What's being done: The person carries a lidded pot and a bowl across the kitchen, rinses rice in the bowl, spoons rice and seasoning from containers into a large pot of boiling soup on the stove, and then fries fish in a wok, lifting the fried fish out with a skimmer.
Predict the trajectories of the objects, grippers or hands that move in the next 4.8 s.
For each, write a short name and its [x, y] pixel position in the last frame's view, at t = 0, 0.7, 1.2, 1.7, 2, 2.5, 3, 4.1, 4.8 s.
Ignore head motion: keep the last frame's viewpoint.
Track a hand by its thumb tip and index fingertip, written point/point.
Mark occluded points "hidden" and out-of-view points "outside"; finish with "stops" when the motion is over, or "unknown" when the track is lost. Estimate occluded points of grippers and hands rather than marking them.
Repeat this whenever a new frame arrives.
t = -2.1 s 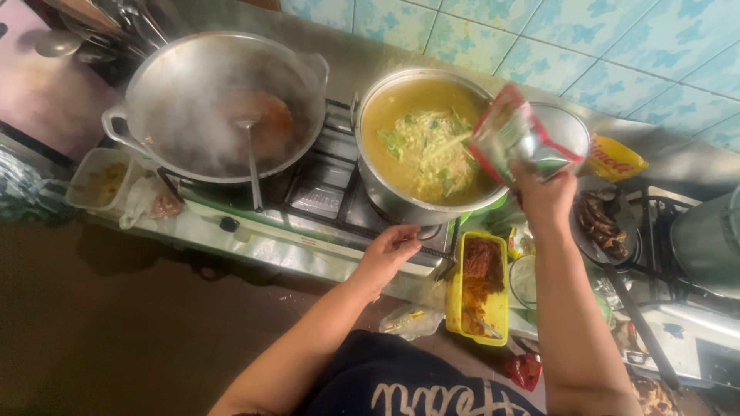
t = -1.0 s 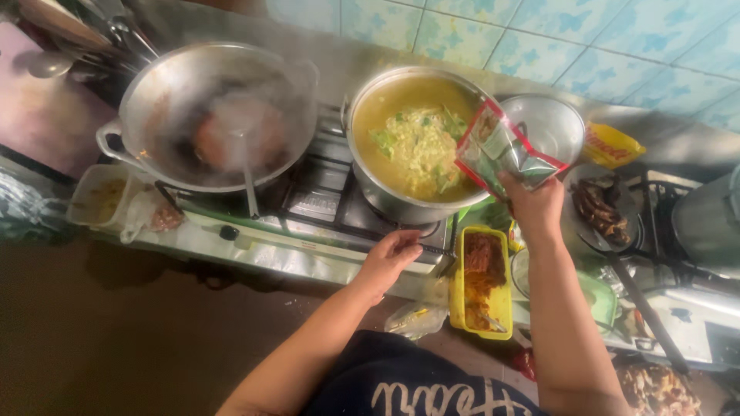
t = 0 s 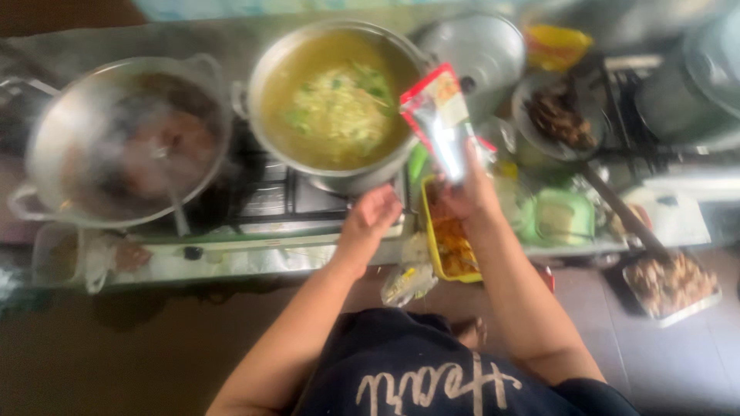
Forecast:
red and green seasoning packet: [441, 121] [530, 195] [535, 186] hidden hidden hidden hidden hidden hidden
left hand: [397, 205]/[392, 187] [518, 196]/[512, 198] [537, 182]/[529, 187] [570, 200]/[567, 203] [555, 194]/[567, 202] [638, 243]/[621, 212] outside [681, 245]/[654, 233] [610, 217]/[607, 232]
right hand: [470, 135]/[444, 143] [530, 243]/[512, 238] [591, 291]/[581, 297] [596, 234]/[588, 237] [566, 235]/[567, 206] [727, 248]/[679, 221] outside outside [603, 146]/[591, 151]

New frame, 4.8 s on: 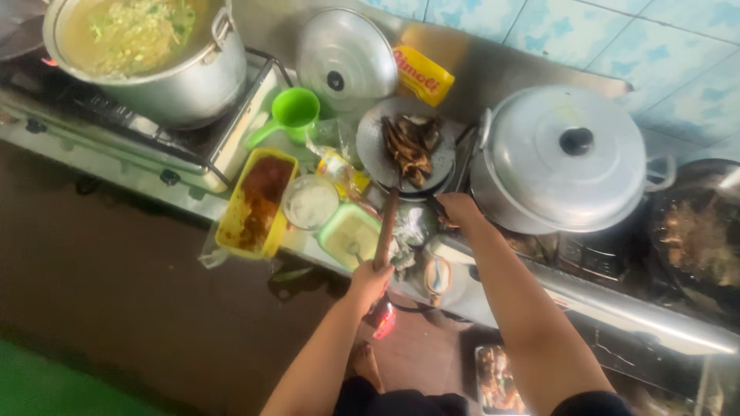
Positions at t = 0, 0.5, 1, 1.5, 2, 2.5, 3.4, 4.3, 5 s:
large metal strainer with wooden handle: [405, 144] [348, 146] [330, 139] [362, 127] [430, 35] [715, 104] outside [739, 156] [711, 207]
metal skimmer with black handle: hidden [418, 167] [418, 165] [431, 73] outside outside [733, 260] outside outside
pile of dark fried fish: [409, 146] [358, 148] [339, 140] [368, 129] [447, 34] [718, 110] outside outside [714, 215]
golden fried fish pieces: [700, 239] [700, 239] [700, 239] [700, 239] [700, 239] [700, 239] [691, 236] outside outside
left hand: [399, 259]/[392, 273] [315, 314]/[310, 314] [307, 303]/[306, 302] [319, 288]/[317, 293] [324, 247]/[331, 236] [567, 277]/[558, 265] [655, 299]/[642, 293] [627, 289]/[611, 287] [611, 310]/[595, 306]
right hand: [429, 188]/[427, 192] [437, 207]/[439, 185] [454, 212]/[458, 183] [452, 185]/[449, 168] outside outside [720, 335]/[723, 317] outside outside

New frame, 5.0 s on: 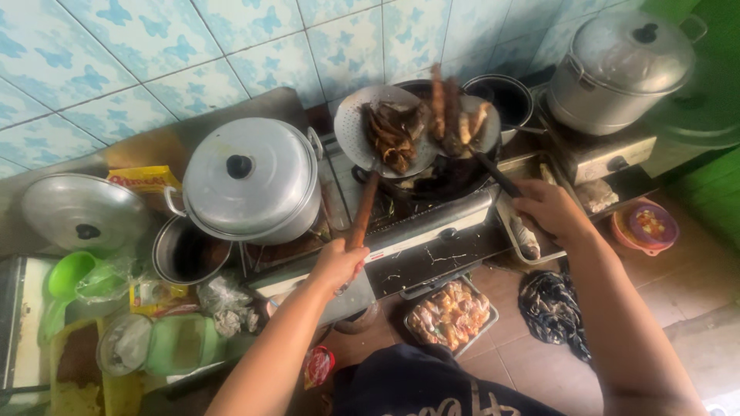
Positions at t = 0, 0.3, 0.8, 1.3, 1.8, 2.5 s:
large metal strainer with wooden handle: [385, 131] [404, 128] [404, 130] [388, 116] [388, 98] [388, 99]
metal skimmer with black handle: [465, 126] [434, 111] [432, 84] [473, 132] [416, 154] [412, 160]
pile of dark fried fish: [392, 133] [405, 137] [412, 131] [399, 114] [400, 97] [399, 98]
golden fried fish pieces: [452, 116] [403, 119] [388, 134] [369, 123] [365, 105] [365, 106]
left hand: [366, 249]/[360, 254] [389, 242]/[385, 247] [390, 236]/[388, 244] [367, 232]/[364, 238] [353, 227]/[351, 229] [347, 232]/[346, 235]
right hand: [515, 205]/[509, 188] [482, 190]/[482, 168] [481, 172]/[485, 142] [497, 197]/[505, 180] [446, 206]/[447, 190] [450, 210]/[445, 198]

